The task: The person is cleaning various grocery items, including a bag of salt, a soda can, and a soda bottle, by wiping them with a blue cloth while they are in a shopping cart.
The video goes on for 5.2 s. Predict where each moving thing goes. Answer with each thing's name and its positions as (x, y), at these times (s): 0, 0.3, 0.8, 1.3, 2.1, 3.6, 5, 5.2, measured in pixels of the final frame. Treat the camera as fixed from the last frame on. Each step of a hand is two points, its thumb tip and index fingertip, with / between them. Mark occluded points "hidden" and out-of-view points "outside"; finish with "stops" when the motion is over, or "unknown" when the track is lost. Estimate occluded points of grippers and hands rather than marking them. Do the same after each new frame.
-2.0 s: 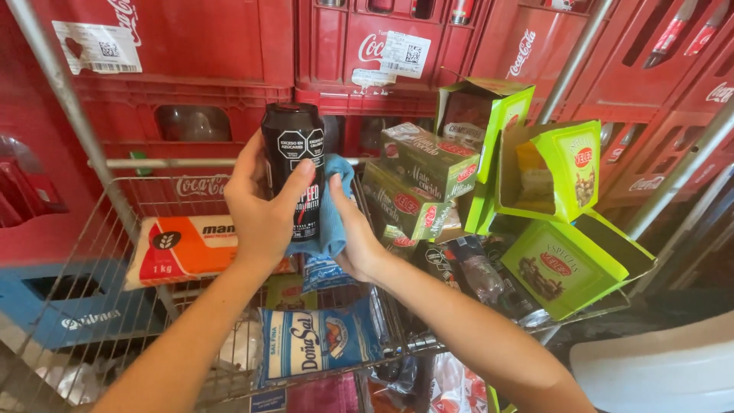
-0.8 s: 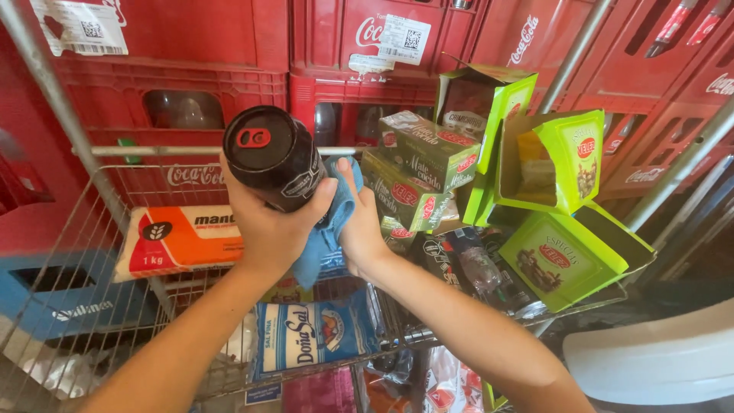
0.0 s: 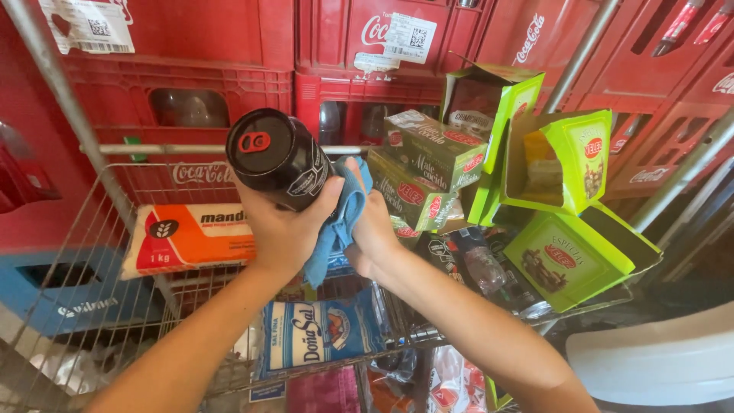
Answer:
black Speed energy drink can: (284, 170) (279, 166) (273, 161) (276, 159) (264, 152) (228, 137) stops
blue cloth: (339, 220) (332, 220) (338, 221) (325, 226) (327, 210) (312, 227) (309, 228) (314, 220)
left hand: (338, 182)/(260, 132) (330, 176)/(251, 132) (331, 178)/(257, 136) (331, 174)/(244, 124) (315, 160)/(237, 122) (271, 137)/(195, 108) (279, 131)/(190, 106) (274, 134)/(194, 114)
right hand: (335, 166)/(320, 195) (340, 159)/(327, 191) (345, 160)/(332, 194) (331, 152)/(313, 188) (336, 174)/(328, 205) (314, 176)/(314, 199) (297, 190)/(293, 207) (309, 189)/(302, 201)

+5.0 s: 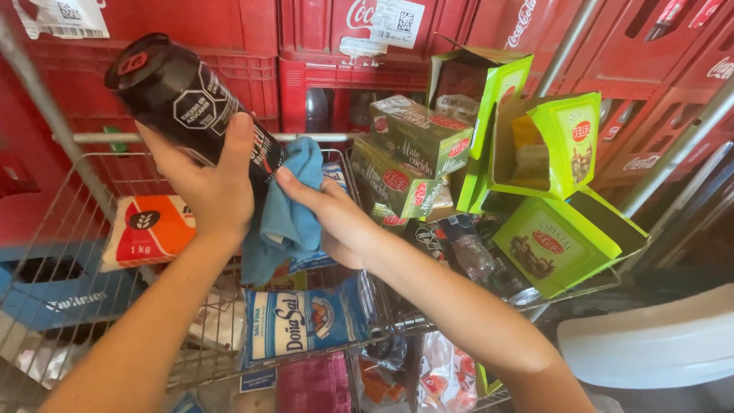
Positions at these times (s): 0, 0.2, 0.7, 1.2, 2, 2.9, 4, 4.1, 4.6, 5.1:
black Speed energy drink can: (201, 115) (200, 116) (204, 122) (172, 105) (204, 299) (212, 315) stops
black Speed energy drink can: (430, 244) (430, 244) (430, 244) (430, 244) (430, 244) (430, 244) (452, 290) (456, 288) (458, 283) (497, 261)
blue cloth: (286, 212) (292, 205) (286, 208) (293, 195) (302, 173) (284, 208) (526, 270) (528, 270) (523, 269) (534, 272)
left hand: (251, 112)/(152, 84) (246, 114)/(157, 92) (262, 120)/(155, 92) (207, 98)/(121, 79) (239, 285)/(197, 296) (253, 267)/(204, 308) (483, 276)/(422, 266) (492, 285)/(428, 269) (499, 291)/(432, 261) (524, 284)/(468, 241)
right hand: (270, 172)/(270, 191) (284, 172)/(280, 186) (276, 173)/(267, 195) (275, 188)/(294, 170) (277, 172)/(311, 164) (275, 225)/(306, 199) (563, 222)/(537, 217) (561, 217)/(535, 217) (556, 219)/(522, 221) (572, 231)/(543, 226)

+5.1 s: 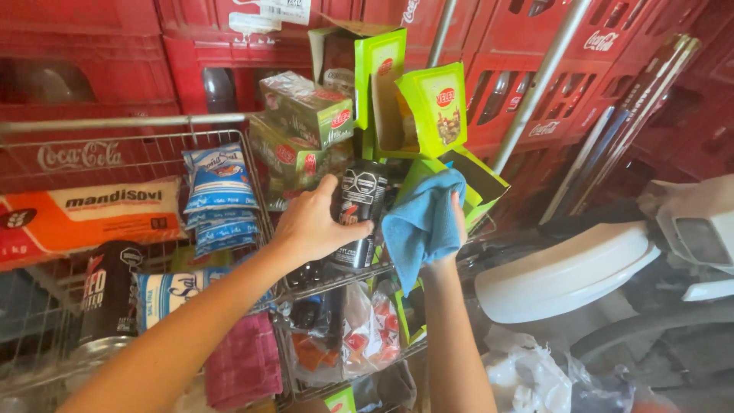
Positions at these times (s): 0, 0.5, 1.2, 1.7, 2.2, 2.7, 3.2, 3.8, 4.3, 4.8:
black Speed energy drink can: (359, 215) (189, 92) (82, 117) (86, 131) (38, 109) (120, 140) outside (78, 116) (90, 116) (101, 132)
blue cloth: (422, 226) (396, 221) (249, 168) (96, 98) (53, 138) (143, 90) (95, 147) (131, 149) (125, 148) (149, 117)
left hand: (379, 231)/(340, 201) (178, 109)/(192, 84) (53, 109)/(89, 93) (69, 116)/(81, 95) (23, 109)/(20, 86) (108, 126)/(106, 96) outside (19, 106)/(74, 122) (55, 100)/(66, 90) (100, 116)/(83, 88)
right hand: (445, 186)/(429, 186) (413, 181)/(418, 183) (255, 149)/(290, 112) (89, 102)/(83, 53) (71, 164)/(24, 104) (140, 101)/(147, 52) (79, 143)/(82, 111) (100, 107)/(108, 100) (100, 124)/(110, 102) (134, 104)/(151, 65)

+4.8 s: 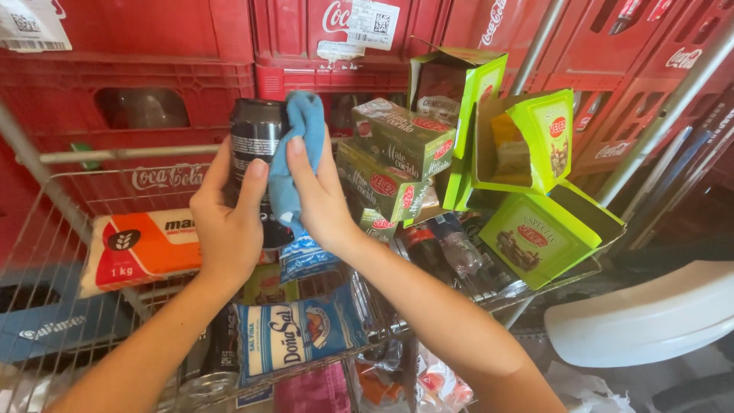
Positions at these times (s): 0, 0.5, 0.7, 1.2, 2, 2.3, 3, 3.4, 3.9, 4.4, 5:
black Speed energy drink can: (262, 172) (200, 138) (224, 146) (219, 152) (226, 157) (228, 153) (233, 165) (252, 175) (221, 163) (232, 153) (238, 178)
blue cloth: (297, 155) (255, 201) (264, 200) (257, 198) (280, 193) (274, 197) (258, 187) (294, 168) (267, 210) (266, 190) (264, 181)
left hand: (264, 157)/(244, 127) (163, 124)/(202, 114) (179, 129)/(230, 131) (224, 147)/(202, 124) (215, 140)/(227, 120) (200, 130)/(232, 128) (232, 156)/(227, 135) (248, 157)/(240, 123) (179, 143)/(225, 149) (191, 154)/(227, 162) (241, 155)/(247, 153)
right hand: (292, 143)/(301, 101) (240, 170)/(240, 161) (257, 182)/(254, 163) (243, 185)/(260, 144) (258, 168)/(264, 141) (262, 171)/(260, 164) (259, 184)/(261, 126) (294, 153)/(288, 132) (249, 180)/(246, 181) (239, 174)/(265, 160) (264, 174)/(268, 118)

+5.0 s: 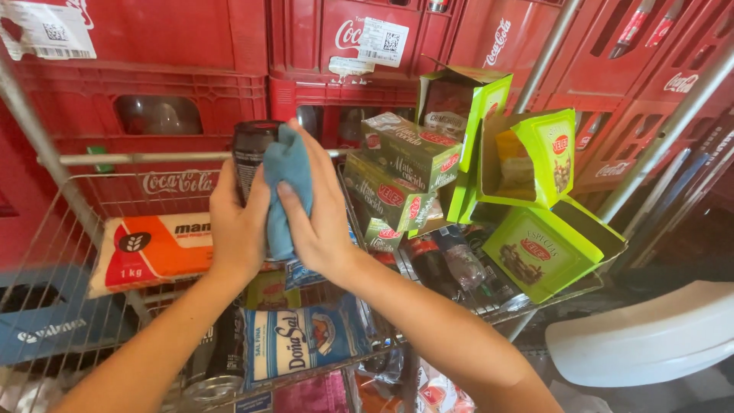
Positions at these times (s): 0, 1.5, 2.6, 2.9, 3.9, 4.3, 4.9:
black Speed energy drink can: (259, 184) (266, 183) (296, 218) (294, 218) (302, 226) (295, 220) (297, 218)
blue cloth: (287, 187) (308, 175) (325, 168) (325, 169) (334, 166) stops
left hand: (264, 163)/(269, 160) (298, 170)/(272, 149) (317, 184)/(316, 180) (319, 189)/(311, 180) (336, 198)/(326, 194) (326, 201)/(312, 179) (331, 198)/(314, 179)
right hand: (287, 180)/(294, 128) (316, 148)/(309, 157) (321, 138)/(330, 154) (314, 134)/(323, 159) (336, 126)/(340, 165) (322, 128)/(331, 170) (335, 127)/(335, 164)

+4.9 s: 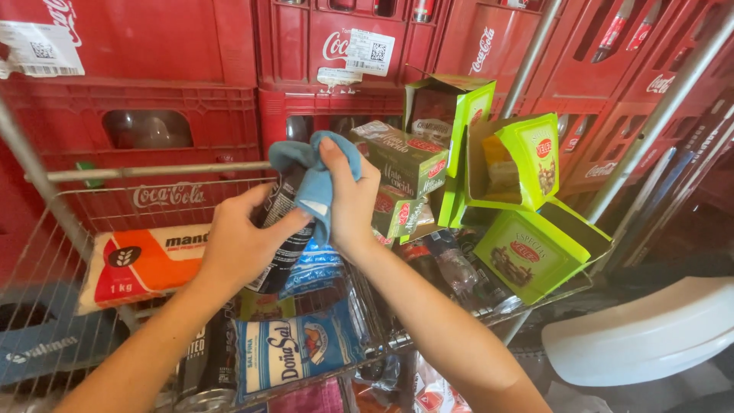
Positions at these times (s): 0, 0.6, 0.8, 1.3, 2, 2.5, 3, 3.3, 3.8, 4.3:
black Speed energy drink can: (283, 229) (243, 192) (182, 164) (238, 196) (210, 200) (219, 199) (227, 202) (219, 196) (226, 201) (221, 196)
blue cloth: (314, 178) (310, 176) (272, 215) (278, 247) (286, 241) (288, 245) (284, 245) (287, 245) (289, 237) (285, 249)
left hand: (316, 208)/(300, 191) (261, 164)/(247, 166) (185, 139)/(164, 136) (289, 202)/(220, 152) (272, 199)/(240, 173) (284, 203)/(217, 157) (282, 208)/(232, 170) (283, 203)/(216, 161) (290, 204)/(236, 166) (278, 204)/(216, 158)
right hand: (316, 140)/(318, 175) (342, 130)/(318, 140) (299, 154)/(260, 172) (279, 176)/(248, 200) (283, 163)/(272, 207) (267, 174)/(271, 208) (276, 168)/(272, 214) (266, 172)/(266, 212) (274, 167)/(267, 205) (250, 166)/(247, 201)

